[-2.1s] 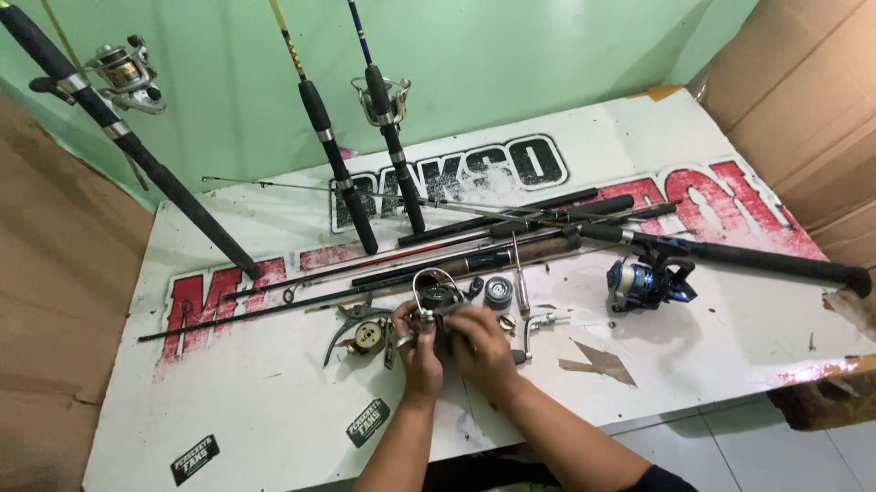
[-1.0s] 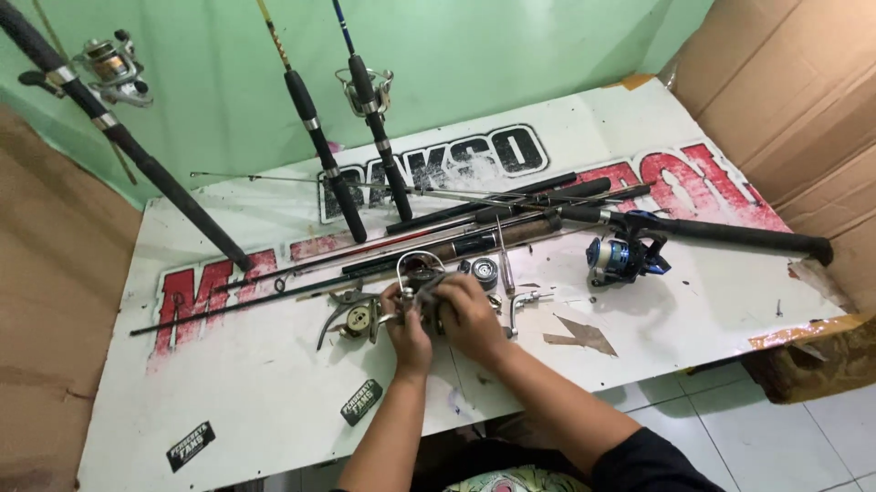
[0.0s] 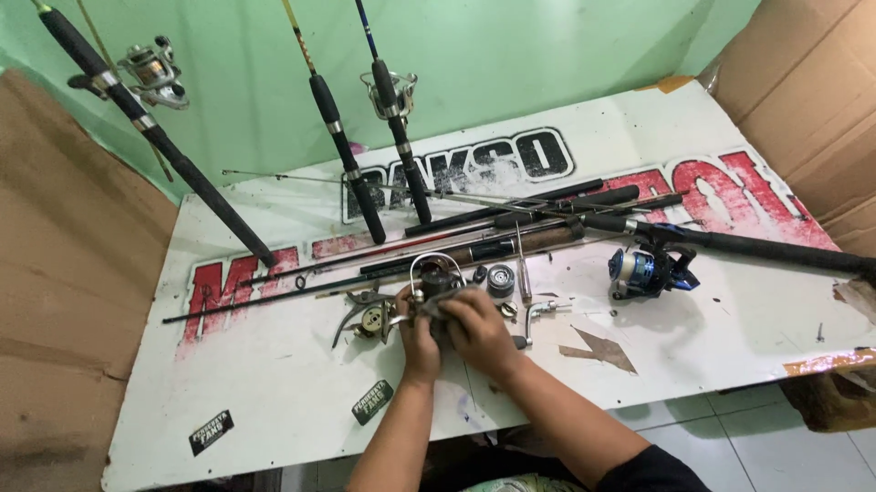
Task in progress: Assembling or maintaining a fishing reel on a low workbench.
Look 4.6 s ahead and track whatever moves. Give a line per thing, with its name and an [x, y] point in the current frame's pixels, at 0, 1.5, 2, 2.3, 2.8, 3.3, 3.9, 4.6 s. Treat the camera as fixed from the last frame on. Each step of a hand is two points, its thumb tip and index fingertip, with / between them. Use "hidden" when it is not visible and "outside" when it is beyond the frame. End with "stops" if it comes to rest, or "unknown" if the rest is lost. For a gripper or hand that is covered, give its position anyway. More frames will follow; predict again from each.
gray cleaning cloth: [442, 306] [439, 291] [444, 288] [437, 294] [439, 292] [448, 287] [473, 281] [481, 268]
left hand: [425, 309]/[420, 286] [428, 299]/[430, 279] [431, 298]/[431, 277] [425, 297]/[424, 274] [429, 299]/[431, 279] [432, 299]/[431, 278] [439, 304]/[444, 286] [405, 292]/[427, 286]
right hand: [454, 313]/[451, 299] [451, 306]/[447, 292] [454, 305]/[452, 292] [450, 310]/[446, 294] [453, 305]/[451, 293] [455, 302]/[455, 291] [475, 277]/[473, 265] [494, 263]/[495, 250]

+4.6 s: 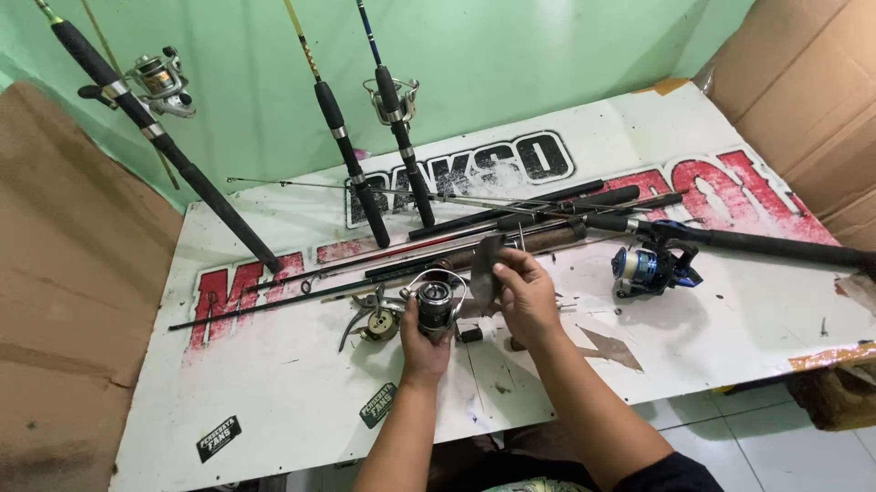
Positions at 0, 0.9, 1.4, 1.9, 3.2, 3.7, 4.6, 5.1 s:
silver spinning reel: [434, 303] [453, 328] [443, 321] [435, 300] [433, 292] [434, 296] stops
gray cleaning cloth: [485, 272] [469, 292] [475, 310] [467, 317] [479, 290] [456, 299] [455, 314] [444, 314]
left hand: [409, 299]/[432, 292] [427, 310]/[443, 299] [419, 306]/[438, 297] [408, 306]/[429, 286] [431, 308]/[437, 290] [435, 311]/[450, 290] [423, 312]/[441, 295] [415, 309]/[438, 297]
right hand: [497, 267]/[497, 254] [457, 295]/[451, 292] [464, 297]/[459, 294] [468, 295]/[462, 288] [483, 300]/[481, 291] [466, 310]/[466, 299] [462, 315]/[462, 303] [459, 320]/[458, 307]

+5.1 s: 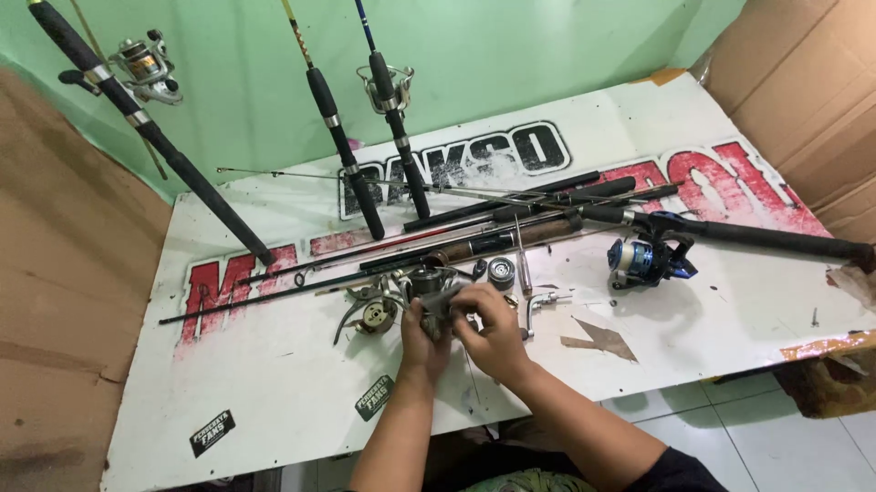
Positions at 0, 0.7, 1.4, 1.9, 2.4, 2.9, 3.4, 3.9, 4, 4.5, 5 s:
silver spinning reel: [428, 292] [433, 295] [439, 299] [444, 302] [442, 290] [432, 300] [451, 315] [453, 325] [458, 327] stops
gray cleaning cloth: [443, 306] [457, 299] [476, 291] [482, 292] [478, 295] [475, 293] [473, 289] [475, 299] [470, 294] [478, 305] [480, 302]
left hand: [414, 300]/[437, 289] [423, 306]/[441, 289] [429, 315]/[443, 288] [428, 317]/[449, 292] [428, 305]/[439, 282] [411, 302]/[422, 281] [435, 323]/[438, 291] [438, 333]/[432, 297] stops
right hand: [459, 312]/[458, 299] [467, 308]/[466, 295] [486, 302]/[479, 287] [491, 298]/[482, 284] [492, 300]/[482, 288] [486, 299]/[473, 285] [488, 293]/[471, 284] [483, 301]/[473, 289] stops

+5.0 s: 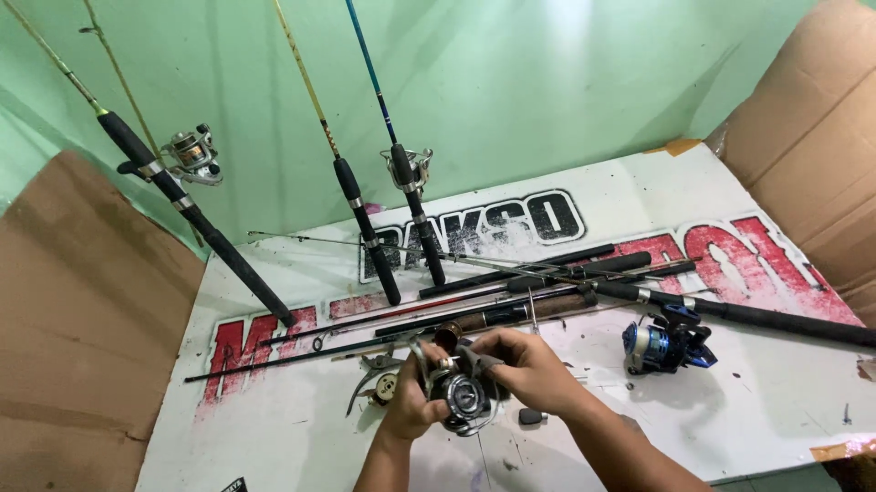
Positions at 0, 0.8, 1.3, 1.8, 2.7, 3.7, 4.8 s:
silver spinning reel: [461, 395] [459, 387] [448, 362] [444, 355] [438, 362] [442, 372] [453, 380]
gray cleaning cloth: [483, 366] [470, 353] [485, 362] [469, 351] [465, 352] [471, 364] [480, 375]
left hand: [440, 406]/[440, 360] [446, 400]/[437, 359] [440, 379]/[426, 343] [440, 363]/[432, 344] [443, 369]/[436, 344] [457, 379]/[444, 354] [456, 399]/[452, 378]
right hand: [481, 364]/[471, 354] [473, 355]/[468, 350] [484, 347]/[482, 341] [475, 370]/[468, 350] [465, 375]/[458, 356] [472, 383]/[466, 362] [488, 390]/[471, 381]

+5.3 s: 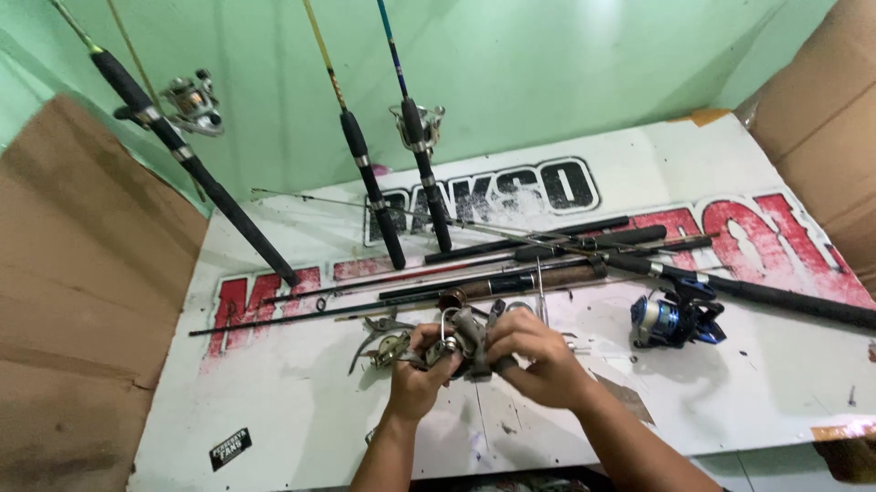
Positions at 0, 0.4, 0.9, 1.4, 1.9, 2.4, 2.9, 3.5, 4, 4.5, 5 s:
silver spinning reel: [457, 344] [430, 335] [451, 340] [424, 340] [413, 343] [400, 337] [407, 337] [373, 344] [427, 376] stops
gray cleaning cloth: [504, 335] [518, 339] [516, 338] [515, 337] [515, 337] [515, 337] [515, 337] [498, 326] [496, 342] [482, 364] [481, 370]
left hand: [456, 354]/[450, 337] [425, 352]/[418, 322] [441, 369]/[432, 336] [415, 354]/[407, 328] [407, 355]/[400, 332] [393, 350]/[385, 328] [402, 348]/[392, 328] [362, 354]/[360, 335] [417, 391]/[415, 359] stops
right hand: [499, 363]/[493, 358] [531, 331]/[518, 314] [481, 341]/[474, 323] [549, 306]/[546, 291] [522, 322]/[519, 302] [569, 302]/[561, 279] [553, 344]/[545, 330] [514, 354]/[509, 338] [511, 365]/[505, 356] [498, 401]/[484, 386] [524, 357]/[520, 343]

